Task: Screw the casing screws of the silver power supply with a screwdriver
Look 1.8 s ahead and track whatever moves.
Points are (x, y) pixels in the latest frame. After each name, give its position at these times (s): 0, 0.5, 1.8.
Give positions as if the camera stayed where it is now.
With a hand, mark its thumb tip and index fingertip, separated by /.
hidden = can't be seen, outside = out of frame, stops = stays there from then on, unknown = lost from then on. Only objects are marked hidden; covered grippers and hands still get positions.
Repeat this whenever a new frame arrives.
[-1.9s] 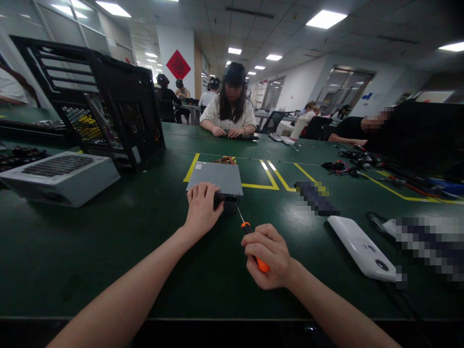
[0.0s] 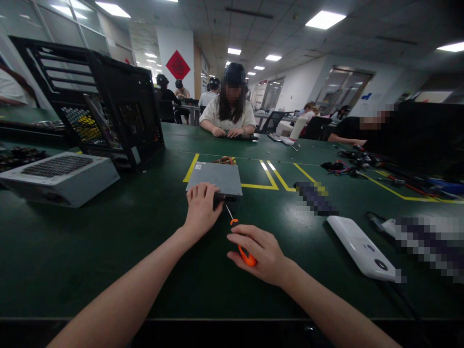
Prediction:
right hand: (233, 254)/(232, 240) (233, 256)/(240, 240) (239, 247)/(238, 243)

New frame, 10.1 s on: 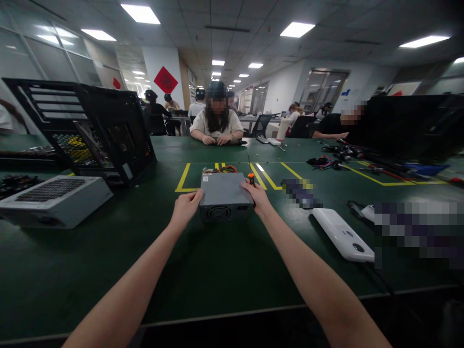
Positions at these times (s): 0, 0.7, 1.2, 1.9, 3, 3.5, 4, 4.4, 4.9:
orange and black screwdriver: (252, 179) (250, 181) (252, 184) (260, 242) (269, 285) (265, 275) (261, 266) (259, 260) (256, 253)
left hand: (202, 191)/(203, 197) (198, 194)/(201, 198) (194, 191)/(198, 189) (227, 218)/(235, 220) (233, 229)/(236, 222) (233, 231)/(237, 219) (235, 233)/(240, 221) (236, 230)/(239, 222) (236, 232)/(240, 225)
right hand: (243, 180)/(242, 179) (240, 183)/(240, 182) (250, 178)/(249, 183) (257, 256)/(258, 248) (280, 302)/(279, 288) unknown

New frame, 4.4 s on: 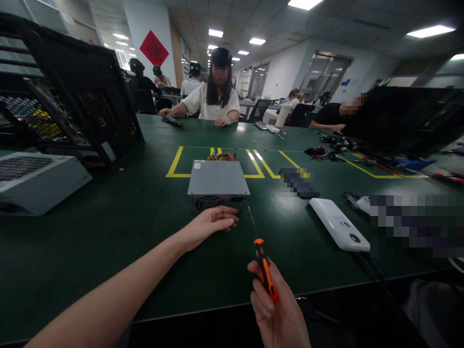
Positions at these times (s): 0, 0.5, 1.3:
orange and black screwdriver: (261, 253) (258, 247) (260, 244)
right hand: (271, 266)/(260, 261) (270, 259)/(259, 255) (272, 252)/(259, 245)

